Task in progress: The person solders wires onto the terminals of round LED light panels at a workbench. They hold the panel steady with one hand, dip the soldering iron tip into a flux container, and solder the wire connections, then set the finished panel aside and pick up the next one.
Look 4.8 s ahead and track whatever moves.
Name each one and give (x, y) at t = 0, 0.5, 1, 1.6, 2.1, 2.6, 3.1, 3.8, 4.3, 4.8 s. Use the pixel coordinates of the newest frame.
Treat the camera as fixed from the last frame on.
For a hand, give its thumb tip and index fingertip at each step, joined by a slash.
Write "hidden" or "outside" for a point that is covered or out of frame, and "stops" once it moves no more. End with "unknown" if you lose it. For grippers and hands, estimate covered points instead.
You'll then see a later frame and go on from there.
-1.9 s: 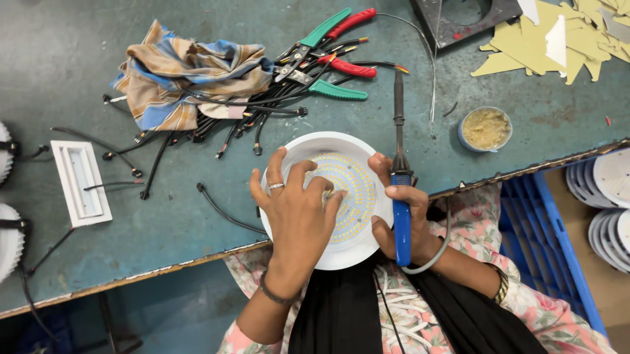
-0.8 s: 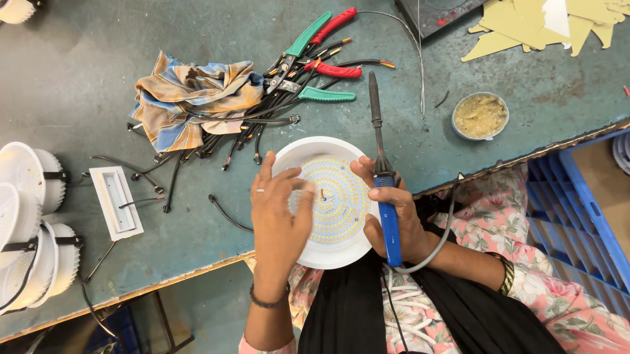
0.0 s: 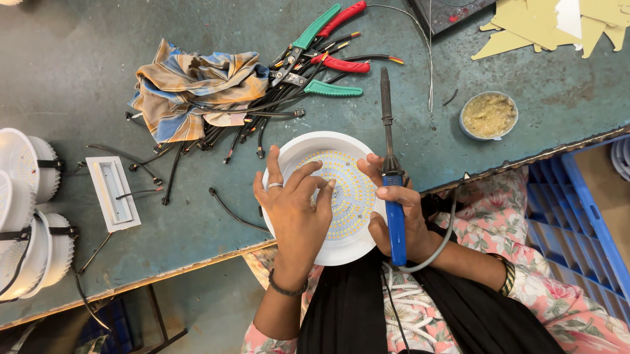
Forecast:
blue-handled soldering iron: (392, 176) (396, 177) (394, 176) (395, 156) (395, 157) (504, 138) (511, 100) (320, 150) (320, 145) (317, 152)
small round flux container: (489, 116) (489, 116) (489, 116) (489, 116) (489, 116) (489, 116) (461, 122) (347, 174) (346, 169) (343, 175)
round white LED light panel: (328, 199) (329, 201) (325, 199) (320, 198) (320, 198) (315, 197) (303, 206) (291, 197) stops
left hand: (330, 183)/(324, 188) (317, 189)/(311, 183) (318, 202)/(315, 202) (309, 198)/(318, 189) (325, 203)/(323, 199) (315, 199)/(310, 196) (305, 205)/(303, 199) (284, 201)/(285, 194) stops
right hand: (374, 212)/(380, 192) (376, 211)/(384, 194) (370, 212)/(381, 193) (368, 202)/(381, 170) (369, 201)/(383, 168) (424, 169)/(475, 150) (433, 151)/(487, 108) (321, 206)/(298, 172) (318, 203)/(298, 165) (316, 206)/(293, 176)

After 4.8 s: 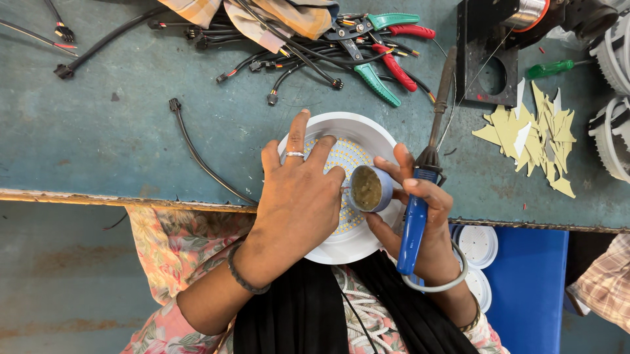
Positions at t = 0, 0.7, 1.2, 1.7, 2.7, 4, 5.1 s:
blue-handled soldering iron: (426, 172) (416, 175) (418, 172) (417, 176) (413, 177) (456, 166) (559, 200)
small round flux container: (370, 189) (363, 194) (366, 191) (369, 198) (374, 195) (391, 188) (498, 192)
round white LED light panel: (340, 188) (338, 189) (338, 189) (343, 187) (341, 192) (346, 198) (363, 200)
left hand: (330, 189)/(330, 180) (331, 189)/(331, 180) (331, 188)/(333, 180) (329, 184)/(337, 173) (330, 190)/(334, 185) (341, 197)/(340, 194) (353, 200)/(352, 199)
right hand: (362, 213)/(407, 185) (359, 221)/(396, 191) (360, 218)/(397, 187) (367, 222)/(398, 194) (383, 221)/(396, 196) (380, 216)/(439, 181) (476, 206)/(542, 210)

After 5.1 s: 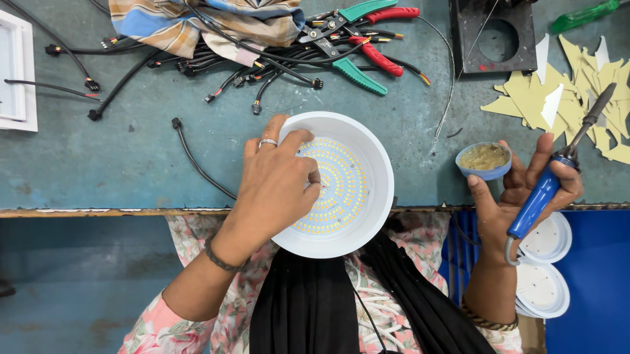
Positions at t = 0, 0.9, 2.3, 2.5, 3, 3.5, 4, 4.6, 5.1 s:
blue-handled soldering iron: (564, 160) (562, 165) (514, 160) (544, 179) (414, 202) (400, 199) (388, 201) (390, 203) (382, 201)
round white LED light panel: (323, 185) (316, 189) (299, 192) (301, 190) (308, 184) (308, 184) (308, 183) (304, 185) (302, 185)
left hand: (312, 186)/(311, 185) (308, 187)/(304, 184) (296, 187)/(296, 179) (296, 185)/(295, 179) (295, 179)/(295, 175) (295, 177)/(294, 172) (294, 176)/(293, 172) (290, 176)/(289, 174) (288, 178)/(287, 177)
right hand: (470, 180)/(542, 174) (494, 178)/(543, 169) (523, 151)/(520, 148) (568, 172)/(564, 167) (425, 201)/(436, 190) (403, 196)/(403, 188) (388, 198)/(389, 191) (390, 201)/(397, 198) (382, 196)/(383, 188)

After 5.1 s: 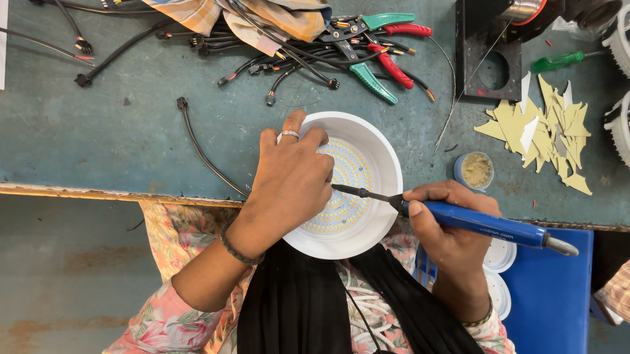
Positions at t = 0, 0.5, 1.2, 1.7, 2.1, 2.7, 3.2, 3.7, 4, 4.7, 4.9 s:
blue-handled soldering iron: (413, 206) (431, 211) (440, 204) (413, 192) (413, 186) (412, 189) (411, 188) (409, 190) (409, 191) (366, 174) (343, 166)
round white LED light panel: (331, 185) (333, 187) (332, 187) (342, 192) (341, 194) (344, 196) (344, 195) (342, 196) (344, 196) (326, 193) (316, 192)
left hand: (318, 177)/(316, 176) (320, 182)/(318, 179) (319, 177)/(317, 172) (332, 192)/(330, 172) (325, 193)/(327, 176) (325, 188)/(324, 182) (318, 188)/(323, 184) (318, 188)/(322, 185) (324, 207)/(333, 204) (321, 194)/(321, 189) (311, 191)/(317, 182)
right hand: (415, 202)/(414, 194) (429, 207)/(431, 203) (450, 200)/(451, 195) (406, 226)/(419, 195) (403, 215)/(416, 186) (399, 216)/(414, 190) (399, 217)/(412, 191) (397, 217)/(411, 192) (396, 219)/(411, 192) (344, 212)/(355, 188) (332, 204)/(327, 180)

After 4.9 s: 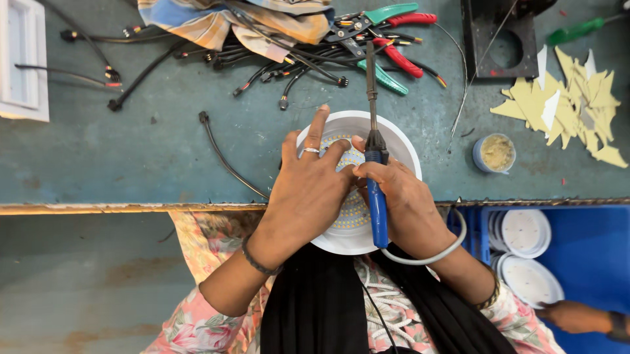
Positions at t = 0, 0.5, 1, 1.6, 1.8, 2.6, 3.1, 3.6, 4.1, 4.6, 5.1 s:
blue-handled soldering iron: (376, 154) (403, 145) (367, 148) (539, 138) (574, 147) (496, 156) (418, 148) (414, 149) (415, 149) (419, 156) (436, 151)
small round flux container: (494, 153) (494, 153) (494, 153) (494, 153) (494, 153) (420, 181) (381, 174) (377, 174) (376, 173) (377, 180) (386, 177)
round white LED light panel: (350, 182) (338, 177) (337, 177) (337, 176) (340, 177) (349, 179) (345, 172) stops
left hand: (346, 181)/(350, 172) (331, 176)/(335, 173) (332, 177)/(333, 168) (327, 174)/(328, 174) (330, 176)/(328, 175) (345, 178)/(341, 176) (336, 172)/(333, 170) (336, 173)/(333, 170) (337, 173)/(335, 169) (336, 168)/(340, 167) (337, 167)/(340, 165)
right hand: (367, 192)/(362, 169) (373, 177)/(388, 158) (351, 185)/(352, 162) (447, 166)/(516, 150) (471, 164)/(549, 151) (410, 205)/(475, 175) (371, 198)/(398, 166) (367, 198)/(392, 166) (370, 197)/(394, 166) (375, 204)/(400, 176) (382, 200)/(416, 171)

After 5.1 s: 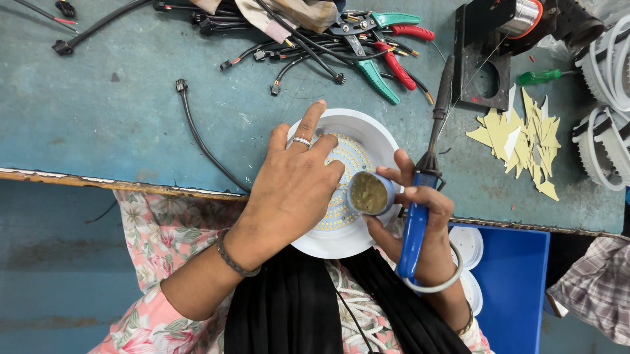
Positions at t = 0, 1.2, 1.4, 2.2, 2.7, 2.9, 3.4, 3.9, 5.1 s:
blue-handled soldering iron: (426, 176) (403, 188) (423, 194) (547, 206) (542, 203) (543, 200) (540, 194) (529, 228) (508, 203)
small round flux container: (371, 193) (369, 200) (384, 205) (505, 199) (504, 197) (504, 196) (500, 190) stops
round white LED light panel: (334, 183) (335, 185) (339, 187) (357, 191) (358, 190) (358, 189) (354, 188) (344, 191) (337, 192)
left hand: (326, 176)/(328, 173) (329, 179)/(333, 176) (333, 181)/(331, 180) (346, 191)/(347, 189) (347, 189)/(348, 186) (344, 188)/(348, 183) (343, 187)/(348, 176) (340, 185)/(341, 181) (333, 191)/(337, 184)
right hand: (363, 215)/(408, 193) (371, 224)/(389, 208) (377, 229)/(410, 212) (467, 212)/(529, 215) (467, 209)/(526, 212) (467, 208)/(525, 211) (474, 197)/(526, 199) (543, 239)/(539, 221) (516, 195)/(513, 195)

